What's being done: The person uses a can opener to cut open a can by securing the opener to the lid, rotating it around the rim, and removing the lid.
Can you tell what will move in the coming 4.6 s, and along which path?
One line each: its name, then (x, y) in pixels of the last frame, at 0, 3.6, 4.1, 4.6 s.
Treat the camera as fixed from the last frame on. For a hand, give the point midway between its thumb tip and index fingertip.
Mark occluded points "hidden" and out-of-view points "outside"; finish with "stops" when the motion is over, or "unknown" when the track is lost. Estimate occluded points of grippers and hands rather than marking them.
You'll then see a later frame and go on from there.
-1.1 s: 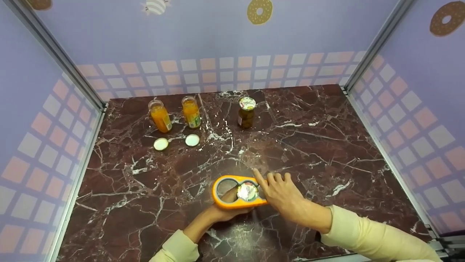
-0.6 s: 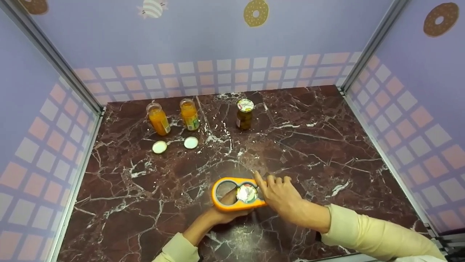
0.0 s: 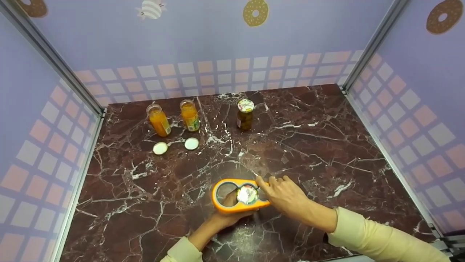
orange and gray jar opener: (240, 196) (240, 197) (240, 192) (249, 174)
patterned metal jar lid: (247, 195) (245, 193) (245, 187) (255, 171)
right hand: (263, 179) (253, 174) (251, 173) (263, 160)

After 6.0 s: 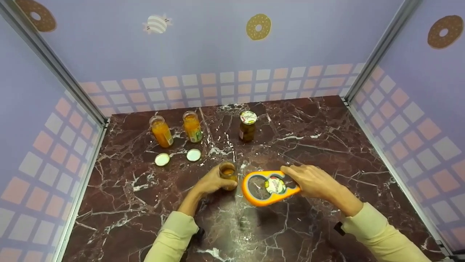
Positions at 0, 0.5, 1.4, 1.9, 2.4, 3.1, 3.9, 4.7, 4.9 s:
orange and gray jar opener: (270, 187) (271, 186) (269, 185) (280, 171) (284, 173) (285, 172) (289, 170) stops
small glass jar of yellow preserves: (228, 176) (226, 165) (225, 151) (224, 149) (223, 138) (220, 129) stops
patterned metal jar lid: (275, 186) (276, 185) (289, 194) (296, 199) stops
left hand: (233, 173) (232, 160) (230, 146) (229, 142) (226, 133) (223, 125) (218, 121) (233, 143) (248, 153)
right hand: (283, 179) (285, 179) (286, 176) (290, 172) (294, 174) (295, 174) (301, 172) (305, 171) (306, 170)

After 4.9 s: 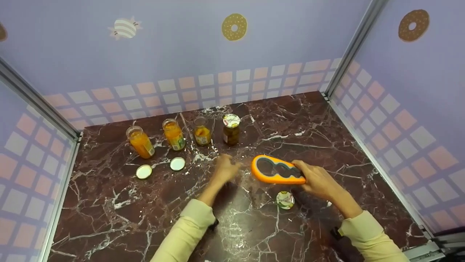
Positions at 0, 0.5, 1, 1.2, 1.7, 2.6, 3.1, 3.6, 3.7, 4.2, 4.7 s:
patterned metal jar lid: (286, 199) (286, 199) (288, 200) (289, 201) (291, 201) (261, 191) (227, 169) (199, 152) (199, 149) (206, 154) (203, 154)
left hand: (234, 157) (279, 185) (294, 202) (291, 201) (288, 198) (261, 186) (229, 163) (202, 146) (199, 144) (200, 146) (199, 149)

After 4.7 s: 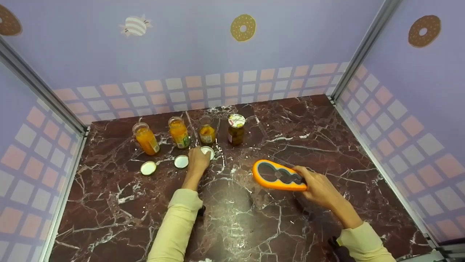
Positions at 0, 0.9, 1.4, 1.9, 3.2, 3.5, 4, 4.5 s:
orange and gray jar opener: (279, 175) (283, 173) (283, 175) (284, 174) (274, 165) (263, 164) (247, 178) (244, 195)
glass jar of dark preserves: (236, 133) (236, 133) (236, 130) (236, 131) (239, 167) (243, 182) (246, 203) (247, 211)
patterned metal jar lid: (236, 121) (236, 121) (237, 120) (237, 120) (240, 156) (244, 173) (247, 195) (248, 200)
left hand: (203, 148) (219, 140) (229, 123) (235, 120) (241, 156) (246, 170) (250, 190) (251, 202)
right hand: (293, 175) (296, 174) (295, 176) (295, 177) (291, 173) (281, 171) (268, 179) (266, 190)

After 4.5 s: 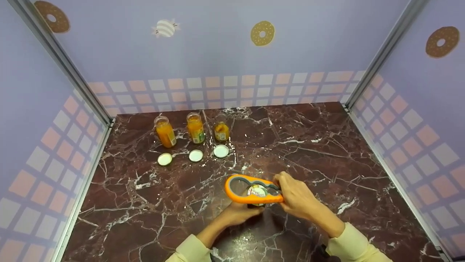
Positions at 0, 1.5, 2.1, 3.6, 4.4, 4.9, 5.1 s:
patterned metal jar lid: (257, 192) (258, 193) (259, 193) (260, 192) (259, 191) (258, 190) (260, 181)
right hand: (275, 186) (278, 202) (274, 195) (271, 183) (263, 176) (262, 175) (266, 170)

